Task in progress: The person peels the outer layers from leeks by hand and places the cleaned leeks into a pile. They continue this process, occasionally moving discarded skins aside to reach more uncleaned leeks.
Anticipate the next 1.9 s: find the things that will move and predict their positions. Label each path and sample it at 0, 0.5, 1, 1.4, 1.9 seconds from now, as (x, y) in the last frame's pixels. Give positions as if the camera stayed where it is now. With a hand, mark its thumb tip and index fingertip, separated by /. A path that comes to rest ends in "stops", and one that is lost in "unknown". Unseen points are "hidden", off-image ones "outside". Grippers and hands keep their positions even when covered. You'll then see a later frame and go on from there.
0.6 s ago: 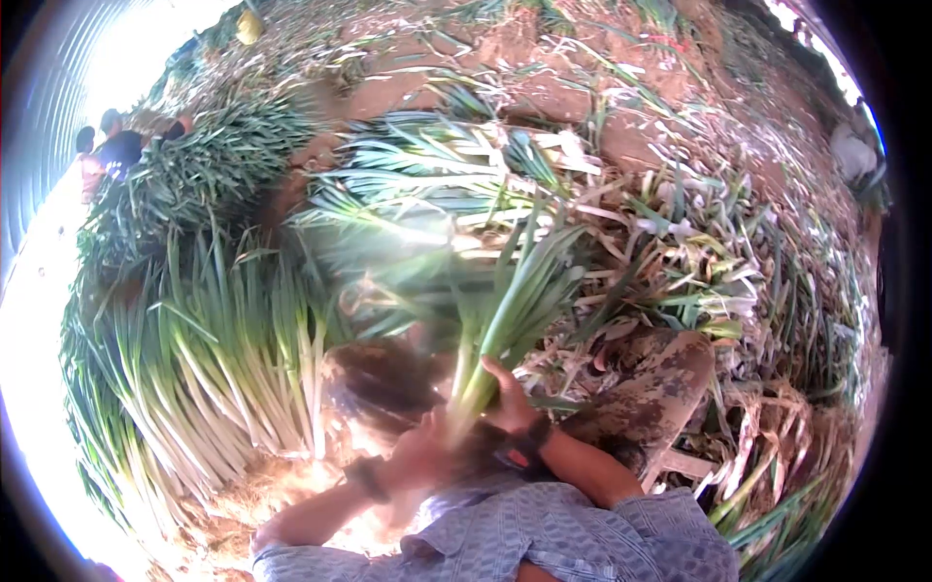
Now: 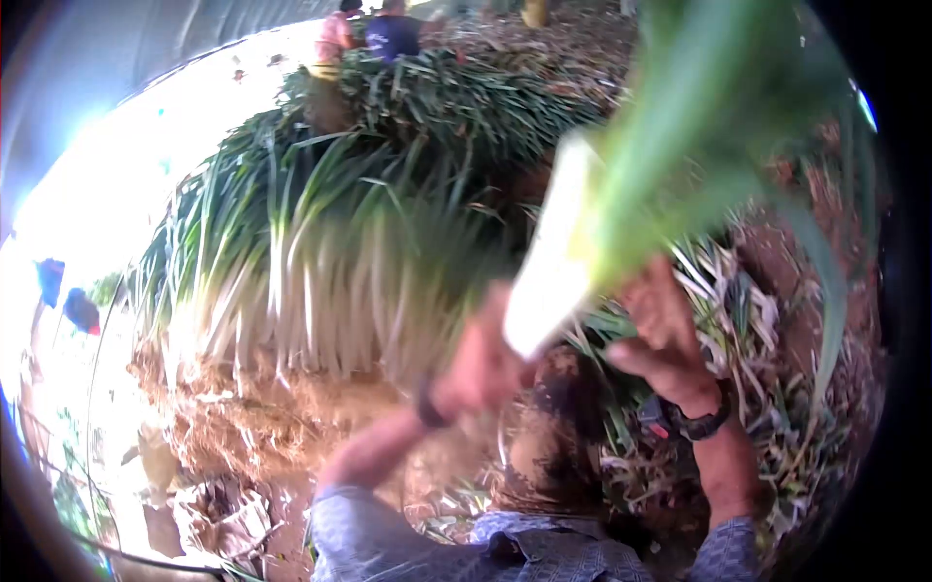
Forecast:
peeled leek with green leaves: (612, 218) (227, 265) (243, 268) (251, 266) hidden
left hand: (480, 334)/(521, 285) (269, 319)/(247, 304) (273, 319)/(248, 303) (338, 268)/(324, 254) (716, 313)/(719, 321)
right hand: (614, 355)/(621, 247) (625, 412)/(639, 382) (582, 474)/(588, 448) (637, 466)/(639, 459) (680, 416)/(685, 410)

